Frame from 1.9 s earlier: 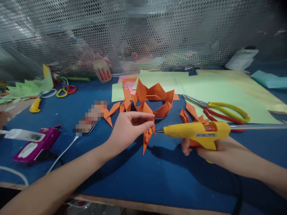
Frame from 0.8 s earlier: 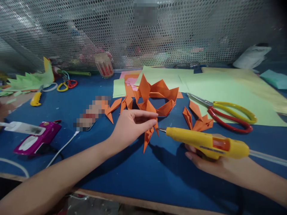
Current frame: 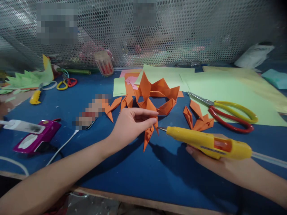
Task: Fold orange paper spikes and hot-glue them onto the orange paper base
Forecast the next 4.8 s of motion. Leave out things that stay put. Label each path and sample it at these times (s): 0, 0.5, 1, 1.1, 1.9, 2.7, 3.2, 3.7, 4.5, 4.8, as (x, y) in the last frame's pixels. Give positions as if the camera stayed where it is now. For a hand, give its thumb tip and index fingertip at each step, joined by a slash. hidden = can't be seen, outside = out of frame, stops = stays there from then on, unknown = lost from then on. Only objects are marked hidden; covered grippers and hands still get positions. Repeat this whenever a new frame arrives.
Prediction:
yellow hot glue gun: (210, 143) (211, 144) (213, 146) (213, 147) (213, 147) (214, 147) (215, 147) (207, 144) (202, 140) (202, 140)
folded orange paper spike: (152, 112) (153, 112) (151, 110) (152, 110) (151, 110) (154, 111) (154, 111) (154, 105) (171, 78) (170, 86)
left hand: (161, 122)/(159, 116) (161, 121)/(159, 115) (160, 119)/(158, 113) (160, 119)/(157, 112) (158, 117)/(156, 111) (160, 122)/(160, 116) (161, 121)/(160, 115) (157, 115)/(158, 110) (171, 92)/(180, 76) (163, 94)/(177, 79)
right hand: (188, 149)/(196, 157) (189, 149)/(196, 157) (189, 149)/(198, 157) (190, 150)/(199, 159) (190, 150)/(198, 159) (189, 149)/(196, 159) (191, 150)/(196, 158) (186, 149)/(189, 153) (217, 133)/(224, 136) (171, 95)/(169, 98)

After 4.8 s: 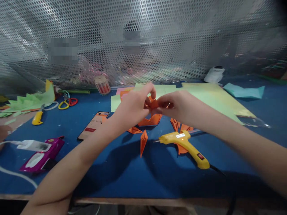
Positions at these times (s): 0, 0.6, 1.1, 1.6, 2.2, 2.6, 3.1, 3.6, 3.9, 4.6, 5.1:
orange paper crown base: (150, 116) (150, 116) (147, 111) stops
folded orange paper spike: (153, 105) (149, 107) (149, 110) (150, 111) (150, 111) stops
left hand: (149, 111)/(156, 101) (141, 100)/(134, 81) (141, 124)/(148, 112) (146, 123)/(150, 114) (146, 122)/(150, 114) (146, 122)/(149, 116) (146, 122)/(148, 118) (147, 122)/(148, 118) (147, 122)/(148, 119) (146, 122)/(152, 117) (147, 123)/(153, 115)
right hand: (154, 111)/(155, 112) (151, 109)/(153, 114) (151, 113)/(165, 112) (152, 113)/(164, 114) (152, 115)/(166, 112) (152, 116)/(163, 116) (152, 117)/(157, 119) (151, 120)/(151, 122) (147, 124)/(152, 122) stops

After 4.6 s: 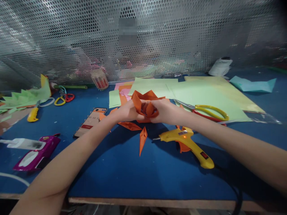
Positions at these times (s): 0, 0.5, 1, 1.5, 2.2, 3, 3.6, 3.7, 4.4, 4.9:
folded orange paper spike: (143, 140) (143, 140) (143, 140) (143, 140) (142, 143) (149, 135) (156, 128) (159, 124) (149, 127) (147, 133)
folded orange paper spike: (130, 126) (130, 126) (130, 126) (130, 126) (130, 126) (131, 125) (160, 114) (158, 113) (141, 122) (143, 137)
left hand: (145, 119)/(151, 113) (147, 120)/(153, 111) (149, 121)/(153, 112) (147, 120)/(154, 111) (132, 99)/(135, 81) (124, 129)/(125, 128) (162, 129)/(160, 127) (167, 132)/(164, 129) (162, 139)/(158, 132) (166, 148)/(162, 133)
right hand: (146, 121)/(150, 115) (146, 121)/(151, 117) (151, 120)/(151, 117) (151, 120)/(148, 118) (152, 138)/(145, 141) (142, 136)/(136, 139) (177, 141)/(168, 143) (177, 135)/(171, 138) (171, 140)/(162, 140) (171, 144)/(161, 139)

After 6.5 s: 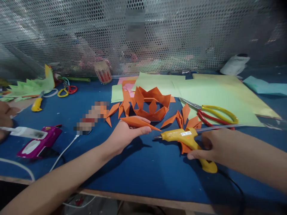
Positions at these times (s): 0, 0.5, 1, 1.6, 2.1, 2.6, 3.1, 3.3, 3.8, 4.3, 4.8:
yellow hot glue gun: (187, 139) (196, 124) (180, 128) (178, 130) (179, 130) (180, 129) (182, 130) (183, 131) (185, 132) stops
folded orange paper spike: (138, 123) (132, 119) (138, 126) (142, 131) (142, 131) (142, 131) (141, 130) (141, 129) (140, 129) (141, 129) (141, 131)
left hand: (153, 129)/(149, 126) (146, 122)/(140, 122) (149, 125)/(139, 129) (152, 132)/(144, 134) (152, 133)/(144, 135) (151, 132)/(144, 134) (151, 130)/(142, 133) (150, 128)/(141, 133) (151, 126)/(140, 131) (150, 126)/(140, 131) (151, 130)/(141, 133)
right hand: (189, 151)/(214, 152) (200, 134)/(203, 132) (178, 141)/(182, 139) (175, 140)/(182, 144) (176, 139)/(186, 145) (177, 138)/(188, 145) (179, 138)/(189, 146) (179, 139)/(187, 146) (181, 139)/(189, 146) (180, 138)/(192, 146) (180, 138)/(192, 146)

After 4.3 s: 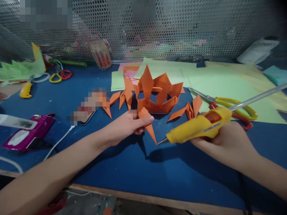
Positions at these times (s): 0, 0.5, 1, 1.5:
folded orange paper spike: (147, 121) (148, 124) (149, 126) (150, 128)
left hand: (160, 118)/(145, 124) (161, 123)/(147, 127) (165, 126)/(151, 129) (162, 129)/(152, 132)
right hand: (193, 134)/(208, 143) (194, 134)/(208, 144) (193, 133)/(204, 142) (193, 132)/(201, 141)

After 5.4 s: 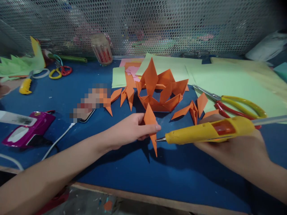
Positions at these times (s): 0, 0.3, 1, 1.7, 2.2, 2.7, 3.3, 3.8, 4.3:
yellow hot glue gun: (212, 131) (207, 131) (194, 131) (205, 135) stops
orange paper crown base: (162, 91) (162, 91) (162, 91) (162, 91) (153, 91) stops
folded orange paper spike: (165, 94) (165, 94) (165, 94) (165, 94) (152, 96) stops
folded orange paper spike: (152, 125) (152, 126) (157, 123) (226, 39) (185, 74) (180, 77) (179, 78) stops
left hand: (164, 132)/(154, 132) (164, 131)/(155, 130) (165, 132)/(167, 132) (153, 104)/(138, 79) (150, 106)/(139, 89) (150, 106)/(139, 95) (150, 107)/(139, 93) stops

